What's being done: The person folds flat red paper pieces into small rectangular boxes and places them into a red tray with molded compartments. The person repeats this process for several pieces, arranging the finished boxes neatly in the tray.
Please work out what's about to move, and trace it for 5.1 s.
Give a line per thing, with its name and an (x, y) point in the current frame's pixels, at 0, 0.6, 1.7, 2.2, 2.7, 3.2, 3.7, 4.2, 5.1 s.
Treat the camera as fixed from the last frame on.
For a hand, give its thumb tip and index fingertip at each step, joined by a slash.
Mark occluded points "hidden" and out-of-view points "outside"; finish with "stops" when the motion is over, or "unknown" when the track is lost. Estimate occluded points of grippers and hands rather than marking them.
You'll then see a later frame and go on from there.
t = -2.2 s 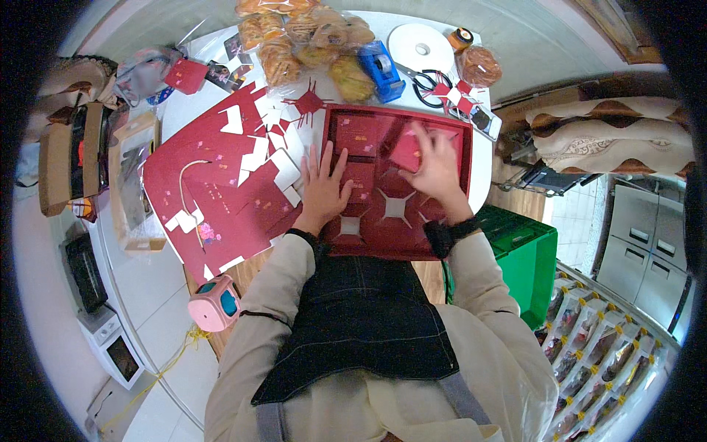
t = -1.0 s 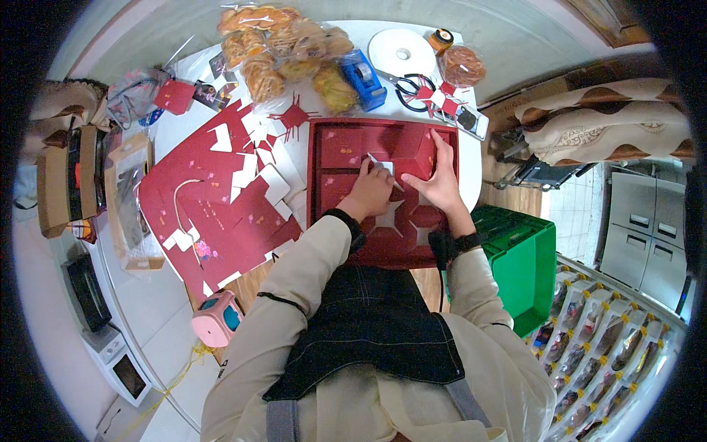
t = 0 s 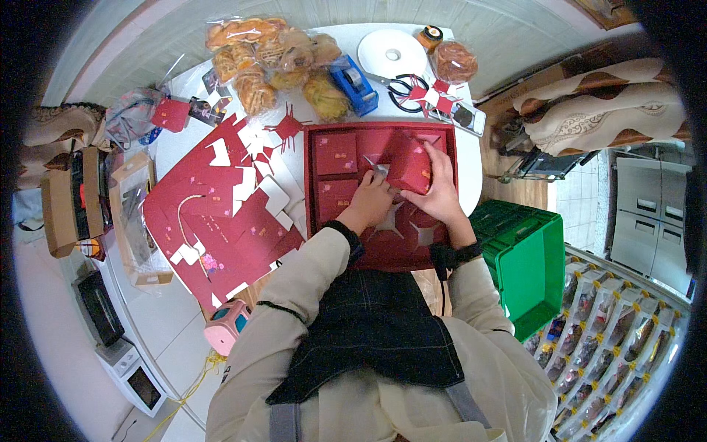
small red paper box: (413, 166) (382, 172) (386, 173) (379, 173) (401, 164) (452, 180) (379, 172) stops
left hand: (388, 203)/(391, 189) (362, 238)/(372, 227) (372, 236)/(375, 229) (375, 238)/(375, 230) (375, 230)/(380, 222) (358, 193)/(356, 185) (343, 183)/(345, 168) (321, 184)/(297, 159) (323, 184)/(298, 159)
right hand: (405, 192)/(428, 141) (393, 190)/(378, 149) (389, 194)/(378, 147) (385, 194)/(370, 148) (399, 189)/(415, 141) (429, 196)/(472, 165) (389, 188)/(367, 147) (388, 195)/(367, 151) (372, 198)/(362, 153)

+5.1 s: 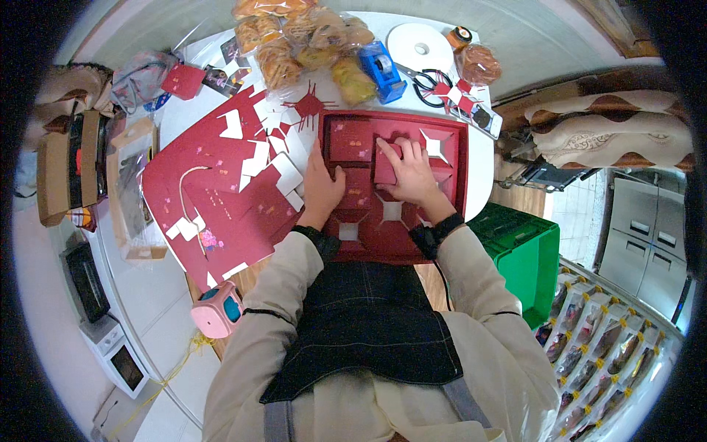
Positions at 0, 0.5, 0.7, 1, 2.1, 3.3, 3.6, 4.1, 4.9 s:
small red paper box: (391, 164) (392, 165) (389, 165) (378, 163) (368, 154) (354, 158) (356, 160) (369, 152) (355, 165)
left hand: (337, 167)/(315, 139) (336, 161)/(321, 131) (402, 177)/(402, 135) (402, 170)/(389, 135) (389, 162)/(387, 134) (364, 179)/(381, 133) (369, 181)/(379, 133) (384, 176)/(369, 116) (370, 183)/(359, 170)
right hand: (386, 186)/(382, 140) (421, 163)/(434, 152) (425, 180)/(425, 175) (406, 184)/(414, 180) (395, 175)/(395, 177) (369, 163)/(375, 166) (390, 169)/(405, 160) (432, 181)/(438, 169) (369, 206)/(412, 172)

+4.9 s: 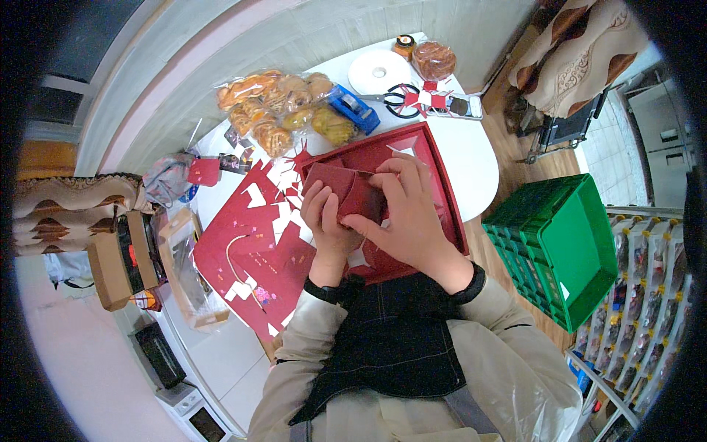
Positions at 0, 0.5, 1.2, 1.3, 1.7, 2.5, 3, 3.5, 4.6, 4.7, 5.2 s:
small red paper box: (342, 194) (348, 196) (338, 209) (338, 210) (345, 213) (418, 149) (407, 160) (409, 157) (414, 156) stops
left hand: (359, 204)/(335, 196) (369, 206)/(331, 195) (362, 202)/(322, 229) (364, 204)/(327, 232) (374, 213)/(316, 224) (339, 223)/(318, 202) (340, 218)/(309, 205) (342, 217)/(311, 205) (399, 170)/(406, 170) (405, 170)/(410, 171) (419, 179)/(417, 170)
right hand: (351, 220)/(375, 181) (363, 217)/(382, 163) (369, 210)/(360, 193) (371, 209)/(363, 187) (376, 215)/(350, 186) (428, 143)/(434, 120) (411, 177)/(395, 142) (425, 169)/(386, 150) (427, 175)/(395, 136) (432, 175)/(397, 138) (430, 179)/(400, 143)

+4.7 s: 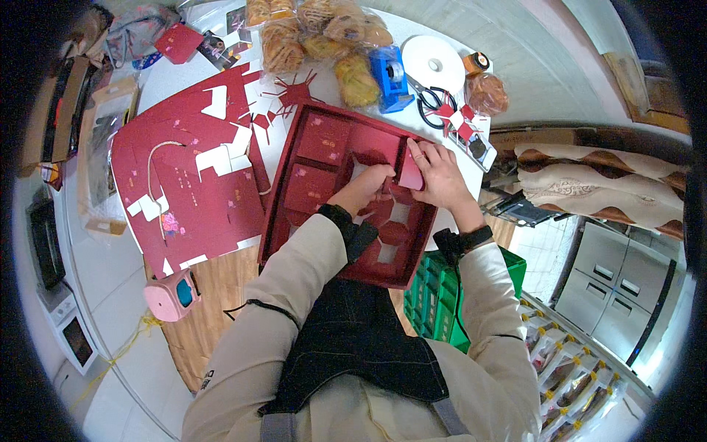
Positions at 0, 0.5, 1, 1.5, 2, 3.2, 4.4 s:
left hand: (393, 170)/(395, 172) (400, 187)/(400, 174) (408, 180)/(402, 170) (407, 179)/(392, 168) (388, 170)/(386, 169) (389, 180)/(394, 172) (390, 183)/(394, 164)
right hand: (417, 191)/(412, 139) (412, 193)/(410, 145) (412, 189)/(417, 148) (429, 176)/(452, 162) (425, 181)/(438, 171) (406, 190)/(422, 148) (411, 192)/(417, 150)

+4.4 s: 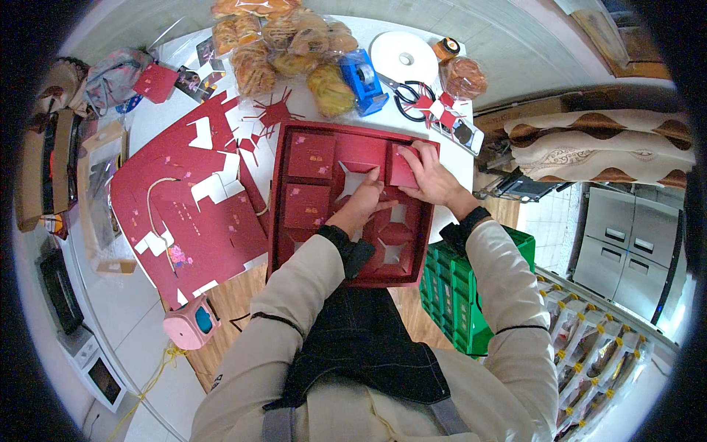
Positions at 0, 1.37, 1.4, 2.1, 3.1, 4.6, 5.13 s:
flat red paper box blank: (230, 221) (230, 221) (230, 221) (231, 228) (221, 279) (247, 329) (257, 336)
left hand: (382, 183)/(383, 164) (381, 186)/(375, 174) (381, 185)/(371, 174) (213, 213)/(190, 207) (214, 266)/(208, 249) (216, 288)/(218, 276) (223, 281)/(236, 272)
right hand: (403, 189)/(401, 147) (389, 184)/(397, 152) (388, 184)/(397, 153) (389, 238)/(384, 217) (244, 276)/(248, 260) (252, 272)/(240, 227) (256, 277)/(243, 262)

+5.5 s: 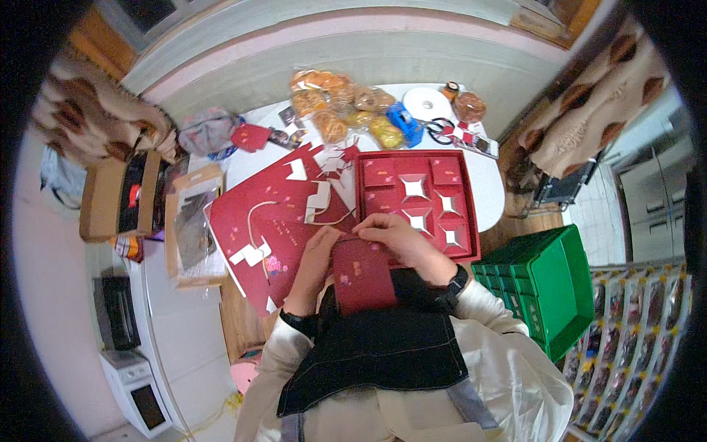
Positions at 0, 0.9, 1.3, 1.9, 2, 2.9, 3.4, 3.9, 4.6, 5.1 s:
flat red paper box blank: (361, 272) (359, 256) (370, 266) (370, 270) (370, 269) (368, 276) (356, 216) (340, 204) (344, 253) (339, 258)
left hand: (339, 232)/(345, 235) (337, 222)/(337, 208) (354, 249)/(346, 209) (357, 265)/(349, 211) (357, 266)/(349, 212) (355, 269)/(365, 241) (337, 234)/(316, 186) (322, 226)/(309, 201) (337, 256)/(337, 260) (330, 265)/(335, 254)
right hand: (359, 231)/(353, 230) (351, 213)/(352, 211) (372, 234)/(363, 233) (373, 241)/(370, 237) (374, 242)/(371, 240) (376, 268)/(365, 251) (377, 235)/(363, 189) (369, 225)/(366, 174) (363, 241)/(356, 226) (361, 254)/(356, 235)

